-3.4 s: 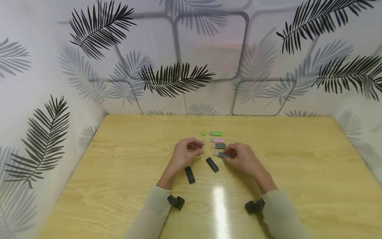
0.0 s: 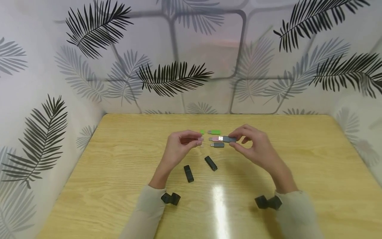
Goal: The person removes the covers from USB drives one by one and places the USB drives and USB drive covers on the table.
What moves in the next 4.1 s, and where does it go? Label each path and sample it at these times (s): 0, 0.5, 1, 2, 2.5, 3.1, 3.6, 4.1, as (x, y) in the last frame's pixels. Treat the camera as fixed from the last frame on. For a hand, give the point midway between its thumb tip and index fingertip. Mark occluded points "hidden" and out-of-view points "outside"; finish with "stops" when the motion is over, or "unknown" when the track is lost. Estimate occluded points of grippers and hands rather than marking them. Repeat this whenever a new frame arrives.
gray USB drive: (228, 139) (225, 142) (223, 146) (220, 152) (221, 152) (220, 152) (218, 154) (213, 161)
clear USB cover: (201, 139) (201, 145) (202, 149) (201, 152) (202, 153) (203, 152) (202, 153) (197, 159)
left hand: (202, 138) (203, 143) (203, 146) (202, 149) (203, 150) (203, 150) (203, 149) (201, 152)
right hand: (228, 140) (225, 142) (223, 146) (221, 151) (220, 151) (220, 151) (219, 149) (214, 156)

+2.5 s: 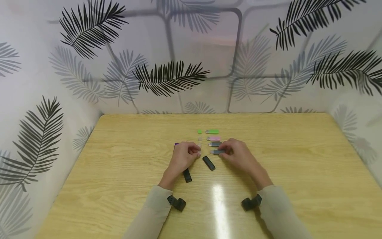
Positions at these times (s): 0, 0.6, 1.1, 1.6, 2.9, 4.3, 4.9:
gray USB drive: (217, 152) (217, 152) (215, 153) (210, 160) stops
clear USB cover: (199, 153) (200, 152) (198, 152) (193, 160) stops
black USB drive: (210, 165) (210, 165) (210, 165) (210, 165) (207, 178) (211, 184) (213, 187)
black USB cover: (205, 158) (205, 158) (205, 158) (205, 158) (198, 175) (200, 182) (201, 185)
left hand: (201, 149) (201, 149) (200, 148) (199, 152) (200, 172) (200, 179) (201, 182)
right hand: (218, 151) (218, 151) (217, 149) (212, 155) (206, 177) (207, 183) (209, 185)

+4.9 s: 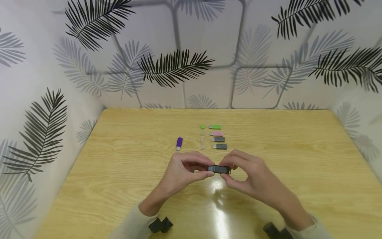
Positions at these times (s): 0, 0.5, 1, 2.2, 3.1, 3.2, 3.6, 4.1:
black USB drive: (222, 170) (223, 169) (241, 159) (234, 149) (222, 151) (222, 151) stops
black USB cover: (211, 169) (212, 168) hidden (196, 149) (200, 149) (200, 151) (202, 152) (202, 153)
right hand: (220, 167) (221, 167) (235, 158) (233, 149) (223, 149) (222, 149) stops

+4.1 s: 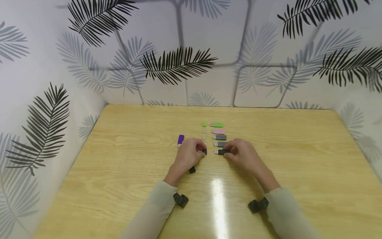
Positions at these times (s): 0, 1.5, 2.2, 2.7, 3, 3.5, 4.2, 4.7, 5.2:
black USB drive: (192, 170) (192, 168) (207, 164) (212, 157) (214, 157) (215, 156) (216, 156) (226, 149) (229, 147)
black USB cover: hidden (188, 160) (199, 162) (203, 155) (204, 155) (206, 154) (206, 155) (191, 146) (196, 147)
left hand: (205, 149) (190, 159) (201, 160) (206, 154) (206, 153) (208, 153) (208, 153) (197, 146) (198, 146)
right hand: (223, 151) (225, 147) (214, 151) (210, 156) (211, 155) (213, 154) (214, 154) (224, 149) (229, 147)

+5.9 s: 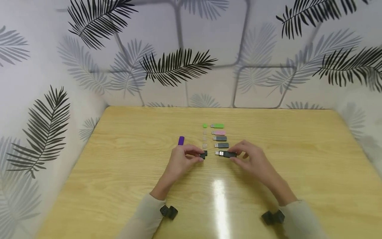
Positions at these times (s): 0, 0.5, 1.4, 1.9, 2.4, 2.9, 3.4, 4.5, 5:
black USB drive: (228, 154) (225, 160) (223, 163) stops
purple USB drive: (181, 141) (181, 141) (181, 141) (181, 141) (181, 141) (183, 143) (188, 148) (209, 148) (213, 149)
clear USB cover: (180, 147) (180, 147) (180, 147) (180, 147) (180, 147) (178, 147) (183, 151) (201, 148) (206, 149)
left hand: (204, 154) (205, 157) (207, 158) (202, 154) (183, 141) (180, 144) (186, 149) (204, 147) (208, 148)
right hand: (227, 154) (224, 158) (223, 160) (222, 158) (215, 152) (206, 148) (198, 147) (207, 148) (212, 149)

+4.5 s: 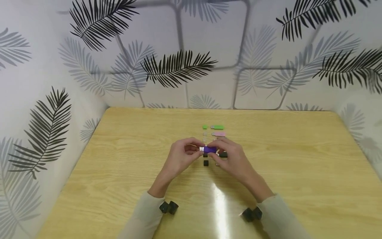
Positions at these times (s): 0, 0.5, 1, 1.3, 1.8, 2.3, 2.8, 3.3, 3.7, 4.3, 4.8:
purple USB drive: (209, 149) (214, 151) (216, 153) (216, 154) (217, 154) (218, 155) (218, 155) (218, 155) (241, 147) (239, 147) (238, 159)
clear USB cover: (201, 149) (206, 150) (208, 153) (207, 154) (208, 154) (209, 154) (209, 154) (209, 155) (189, 146) (196, 151) (199, 158)
left hand: (204, 148) (208, 149) (210, 151) (210, 153) (210, 153) (210, 153) (211, 153) (210, 153) (192, 145) (198, 148) (201, 156)
right hand: (207, 149) (212, 150) (215, 153) (216, 154) (217, 154) (217, 154) (218, 155) (219, 155) (239, 148) (237, 148) (237, 158)

